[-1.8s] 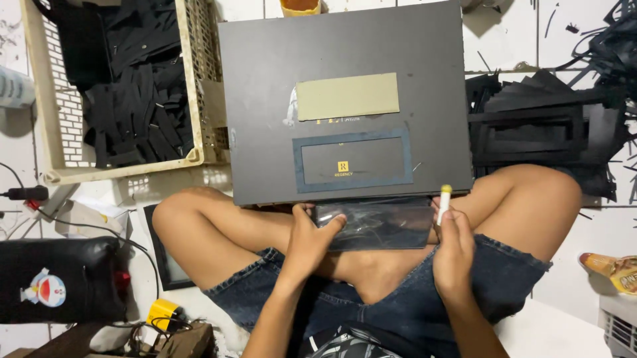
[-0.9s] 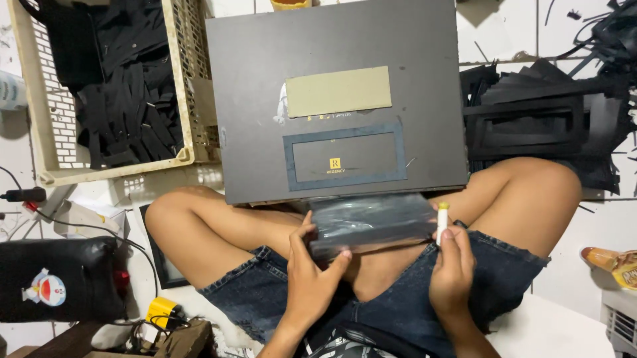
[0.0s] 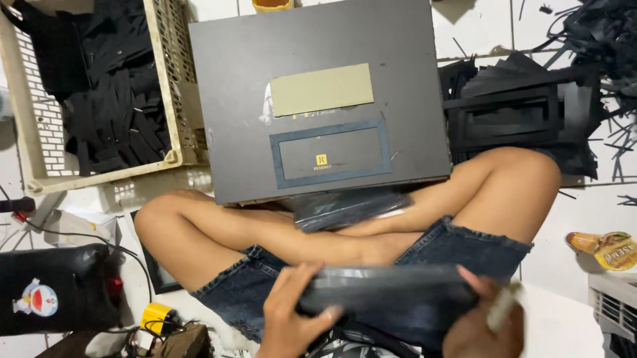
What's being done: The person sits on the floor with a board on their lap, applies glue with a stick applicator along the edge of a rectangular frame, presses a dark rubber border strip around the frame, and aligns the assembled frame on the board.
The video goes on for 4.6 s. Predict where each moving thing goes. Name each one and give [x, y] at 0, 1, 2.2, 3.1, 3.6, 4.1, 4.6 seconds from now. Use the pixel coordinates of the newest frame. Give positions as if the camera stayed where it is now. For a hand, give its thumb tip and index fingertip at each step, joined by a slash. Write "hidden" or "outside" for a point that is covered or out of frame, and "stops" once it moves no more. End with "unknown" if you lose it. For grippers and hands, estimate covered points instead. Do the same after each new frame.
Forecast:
white glue applicator stick: [503, 306] outside [615, 264] [453, 139] [470, 154] [474, 195] [469, 191]
stack of clear plastic sheets: [386, 293] [456, 304] [548, 309] [559, 315] stops
large gray board: [318, 101] [318, 101] [318, 101] [329, 113] [342, 125] [342, 168] [341, 169]
dark blue rectangular frame: [330, 153] [330, 153] [330, 153] [337, 164] [345, 176] [351, 220] [350, 222]
left hand: [337, 309]/[322, 265] [473, 288]/[476, 291] [307, 201]/[304, 189] [248, 180]/[217, 162] [245, 192]/[224, 178] [246, 232]/[226, 217] [241, 225]/[228, 208]
right hand: [497, 308]/[481, 288] outside/[623, 323] [612, 276]/[598, 262] [451, 153]/[448, 159] [468, 170]/[461, 175] [475, 210]/[471, 212] [471, 208]/[470, 208]

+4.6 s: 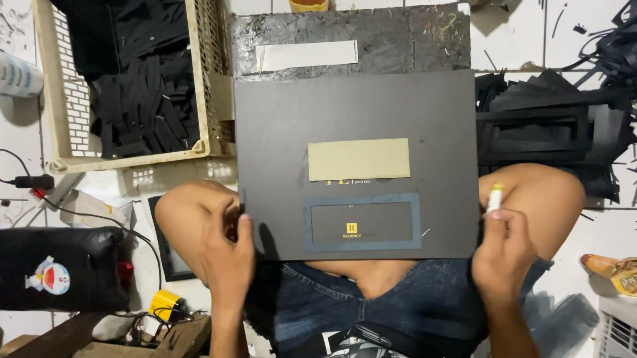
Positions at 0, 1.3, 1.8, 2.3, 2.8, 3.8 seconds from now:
white glue applicator stick: [495, 199] [497, 158] [494, 141] [383, 238] [401, 223] [408, 220]
stack of clear plastic sheets: [558, 323] [558, 323] [558, 323] [558, 323] [558, 323] [549, 348]
large gray board: [356, 165] [364, 172] [364, 176] [373, 176] stops
dark blue rectangular frame: [361, 222] [369, 227] [367, 233] stops
left hand: [245, 220]/[232, 200] [264, 161]/[261, 141] [276, 146]/[270, 122] [389, 266]/[388, 244] [408, 241]/[415, 232] [417, 232]/[417, 234]
right hand: [495, 218]/[493, 217] [502, 169]/[482, 176] [499, 153]/[483, 157] [385, 260]/[391, 241] [614, 343]/[634, 346] [561, 343]/[577, 331]

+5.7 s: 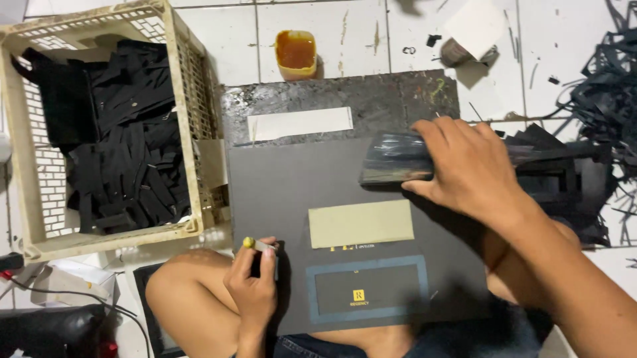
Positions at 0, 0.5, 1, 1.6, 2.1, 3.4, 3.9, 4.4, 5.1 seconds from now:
white glue applicator stick: [259, 246] [262, 246] [262, 243] [264, 241] [249, 234] [282, 267] [305, 283] [292, 278] [306, 271]
stack of clear plastic sheets: [428, 162] [428, 135] [421, 108] [426, 91] stops
dark blue rectangular frame: [367, 289] [367, 289] [367, 289] [367, 289] [367, 289] [362, 276] [366, 285] [360, 272] [366, 234]
yellow glue cup: [297, 54] [297, 54] [297, 54] [299, 51] [278, 23] [242, 149] stops
left hand: [269, 252]/[272, 245] [271, 251]/[275, 248] [270, 248]/[272, 243] [272, 244]/[273, 235] [256, 241]/[255, 236] [292, 284]/[295, 277] [313, 295]/[317, 291] [304, 287]/[310, 286] [315, 279]/[315, 274]
right hand: [412, 183]/[419, 127] [417, 146]/[402, 108] [395, 115]/[382, 68] [271, 53]/outside [255, 57]/outside [427, 284]/[438, 258] [411, 273]/[413, 250] [414, 253]/[410, 240] [427, 233]/[431, 214]

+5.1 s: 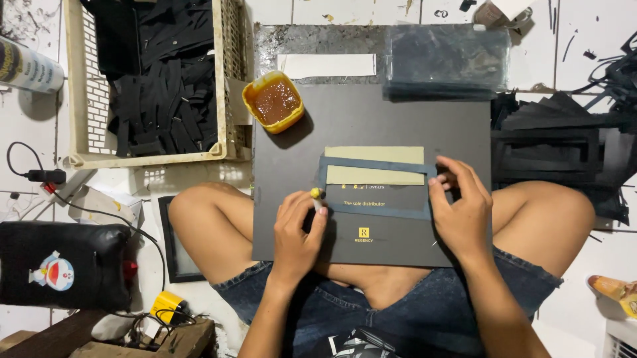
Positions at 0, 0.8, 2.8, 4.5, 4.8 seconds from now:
white glue applicator stick: [317, 200] [345, 228] [540, 199] [523, 198] [525, 197]
left hand: [325, 206]/[325, 205] [357, 245]/[354, 241] unknown
right hand: [434, 181]/[438, 159] [364, 255]/[353, 221] [528, 209]/[525, 195] [516, 203]/[512, 191] [514, 202]/[510, 190]

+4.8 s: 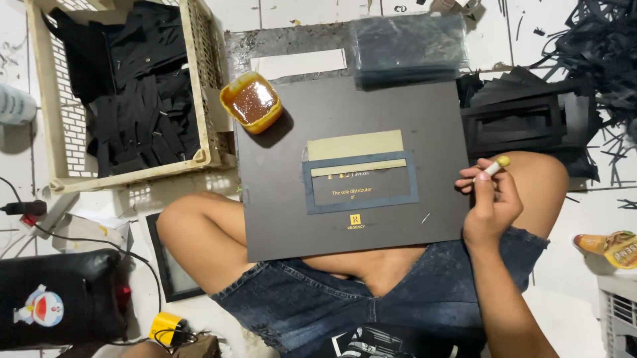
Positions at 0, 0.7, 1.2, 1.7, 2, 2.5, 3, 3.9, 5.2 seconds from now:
white glue applicator stick: [493, 169] [429, 205] [427, 200] [437, 187] [449, 163] [301, 112] [258, 99] [355, 154] [317, 206]
dark blue rectangular frame: [360, 182] [367, 197] [366, 204] [369, 202] [362, 200] stops
right hand: [484, 176]/[479, 165] [425, 209]/[421, 200] [422, 202]/[418, 192] [432, 194]/[426, 191] [451, 176]/[445, 156] [312, 122]/[308, 107] [262, 103]/[259, 93] [366, 141]/[358, 139] [321, 203]/[317, 201]

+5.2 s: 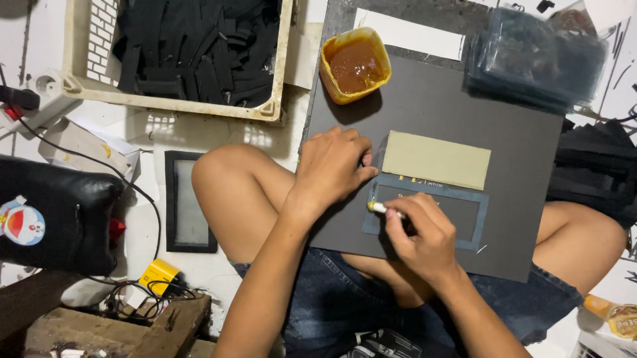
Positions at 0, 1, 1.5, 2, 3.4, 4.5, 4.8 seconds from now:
white glue applicator stick: [384, 209] [376, 238] [384, 245] [436, 116] [517, 179] [402, 180] [403, 181]
left hand: [371, 172]/[359, 166] [372, 170]/[362, 164] [375, 172]/[367, 164] [377, 167]/[373, 160] [374, 166]/[369, 164] [368, 171]/[363, 165] [369, 173]/[363, 166]
right hand: [389, 206]/[385, 204] [382, 237]/[379, 236] [389, 239]/[384, 239] [431, 130]/[443, 114] [543, 170]/[528, 168] [407, 181]/[403, 177] [408, 184]/[405, 175]

